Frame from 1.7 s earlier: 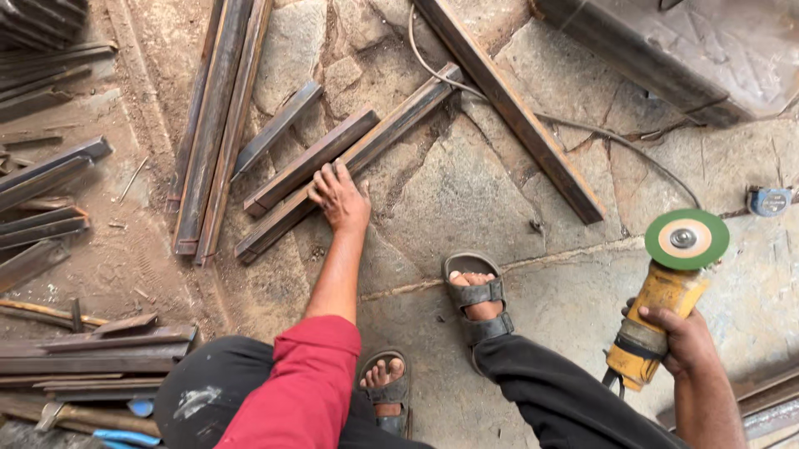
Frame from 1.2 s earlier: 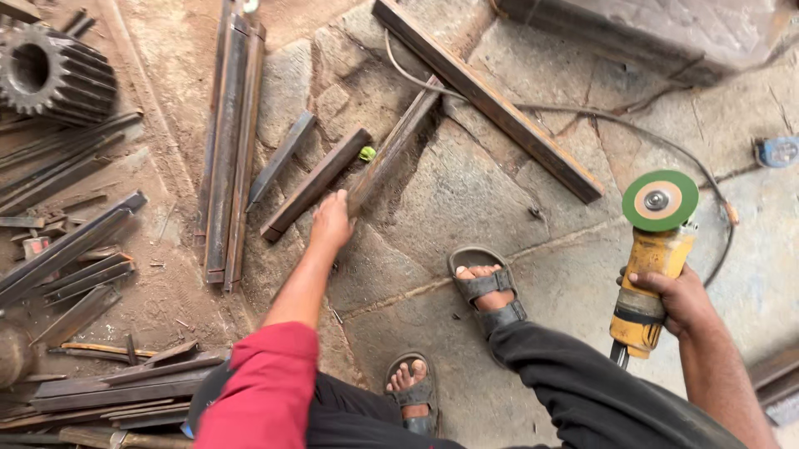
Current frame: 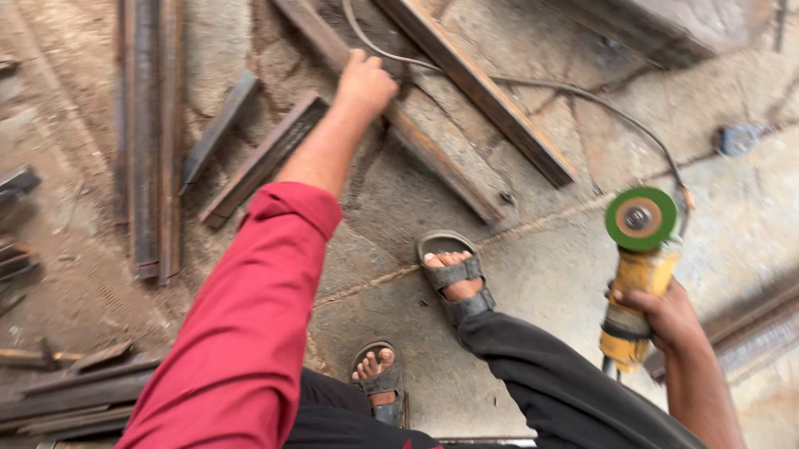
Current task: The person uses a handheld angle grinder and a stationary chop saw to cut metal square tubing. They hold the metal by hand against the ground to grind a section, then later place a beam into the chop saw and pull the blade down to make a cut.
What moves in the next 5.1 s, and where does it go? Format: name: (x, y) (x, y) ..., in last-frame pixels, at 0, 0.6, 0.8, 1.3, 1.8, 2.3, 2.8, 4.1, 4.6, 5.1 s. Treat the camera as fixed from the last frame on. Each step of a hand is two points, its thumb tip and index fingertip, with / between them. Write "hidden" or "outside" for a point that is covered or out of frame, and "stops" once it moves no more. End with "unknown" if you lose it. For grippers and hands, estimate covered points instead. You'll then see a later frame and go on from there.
yellow angle grinder with green disc: (639, 277) (596, 266) (570, 254) (553, 236) (558, 226) (556, 226) (559, 229) (556, 243) (561, 237) (566, 240)
long rusty square metal tube: (381, 105) (399, 122) (409, 124) (390, 107) (377, 97) (376, 97) (381, 99) (421, 137) (429, 141) (437, 142)
left hand: (383, 93)/(380, 95) (405, 134)/(419, 127) (405, 125)/(419, 120) (400, 124)/(412, 121) (381, 122)/(400, 120) (382, 126)/(402, 120) (384, 125)/(403, 121) (416, 139)/(427, 131) (417, 143)/(437, 130) (421, 139)/(439, 129)
right hand: (619, 295)/(624, 273) (583, 289)/(599, 259) (565, 282)/(577, 245) (559, 269)/(566, 224) (566, 260)/(572, 214) (567, 262)/(572, 217) (566, 266)/(578, 217) (553, 270)/(569, 223) stops

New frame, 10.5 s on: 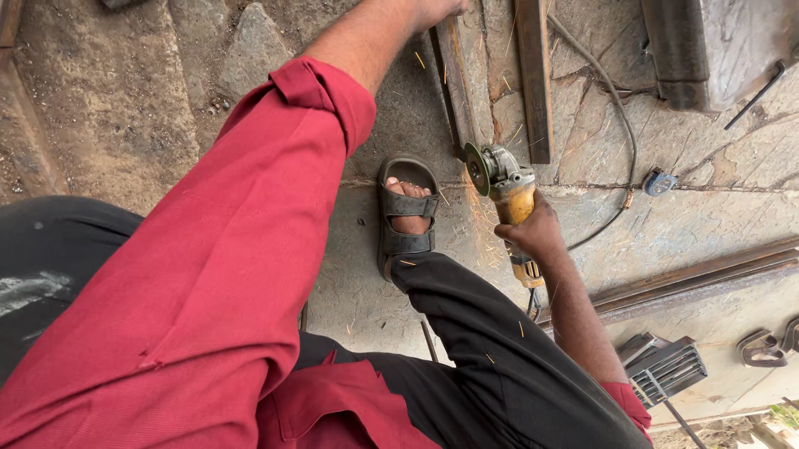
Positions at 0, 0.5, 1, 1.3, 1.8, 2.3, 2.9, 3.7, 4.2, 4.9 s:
yellow angle grinder with green disc: (514, 206) (514, 206) (512, 208) (512, 206) (513, 207) (512, 205) (521, 241) (506, 258) (545, 278) (524, 261)
long rusty square metal tube: (446, 35) (445, 36) (444, 39) (445, 38) (446, 40) (445, 36) (462, 58) (438, 30) (418, 7) (457, 28)
left hand: (453, 20)/(449, 15) (453, 19)/(447, 15) (452, 20)/(444, 17) (453, 19)/(444, 18) (452, 17)/(440, 18) (454, 7)/(440, 11) (463, 45)/(470, 48) (776, 223)/(774, 173) outside (453, 51)/(492, 37)
right hand: (499, 230)/(524, 196) (499, 230)/(523, 197) (496, 231)/(523, 198) (496, 231)/(524, 199) (497, 232)/(523, 201) (495, 231)/(522, 198) (501, 261)/(532, 235) (490, 264)/(499, 249) (526, 281)/(528, 265) (508, 269)/(517, 252)

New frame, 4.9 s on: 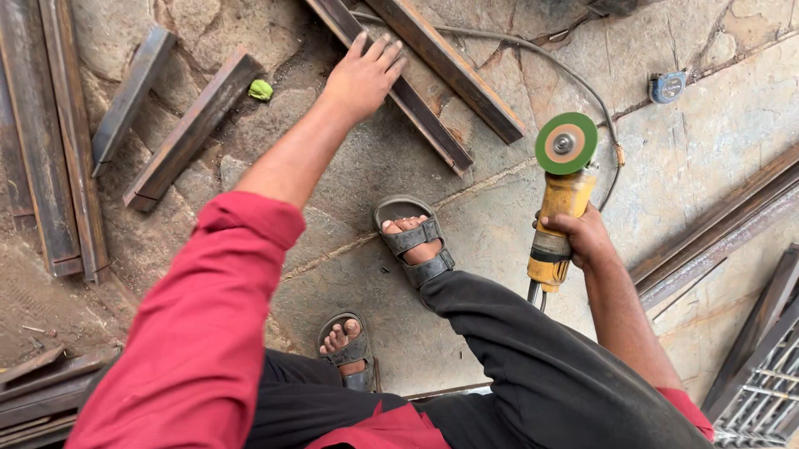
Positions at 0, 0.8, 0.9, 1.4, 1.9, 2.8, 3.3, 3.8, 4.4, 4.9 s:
yellow angle grinder with green disc: (563, 203) (540, 211) (534, 210) (507, 209) (498, 207) (494, 209) (492, 202) (500, 208) stops
long rusty square metal tube: (375, 69) (339, 89) (341, 91) (336, 89) (333, 87) (327, 89) (332, 86) (330, 90) (337, 96) (357, 108)
left hand: (383, 85)/(404, 55) (358, 92)/(359, 89) (354, 92)/(352, 92) (343, 86)/(349, 81) (338, 86)/(349, 76) (332, 87)/(343, 75) (335, 85)/(344, 75) (335, 94)/(347, 80) (341, 92)/(350, 81) (363, 95)/(365, 88)
right hand: (548, 219)/(554, 200) (525, 232)/(531, 212) (522, 234)/(528, 203) (508, 239)/(513, 200) (501, 236)/(508, 199) (499, 240)/(510, 193) (495, 234)/(508, 187) (507, 239)/(510, 195) (504, 243)/(517, 195) (501, 239)/(510, 199)

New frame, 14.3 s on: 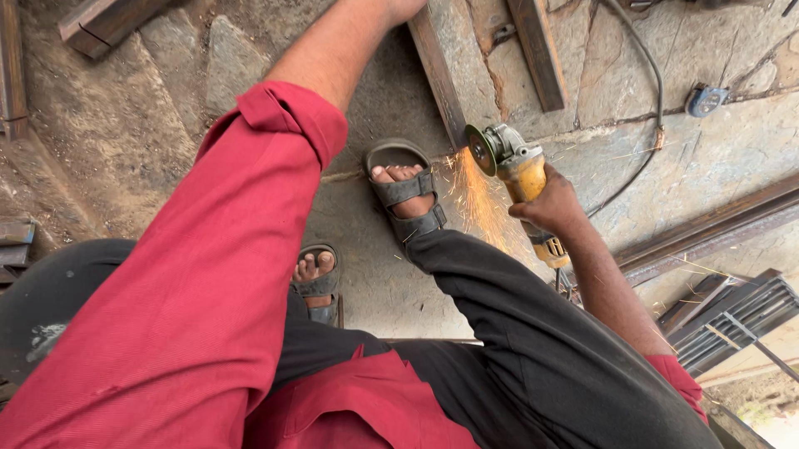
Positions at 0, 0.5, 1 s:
yellow angle grinder with green disc: (524, 178) (523, 177) (578, 182)
right hand: (514, 213)/(538, 175) (511, 213)/(544, 169) (560, 199)/(567, 177)

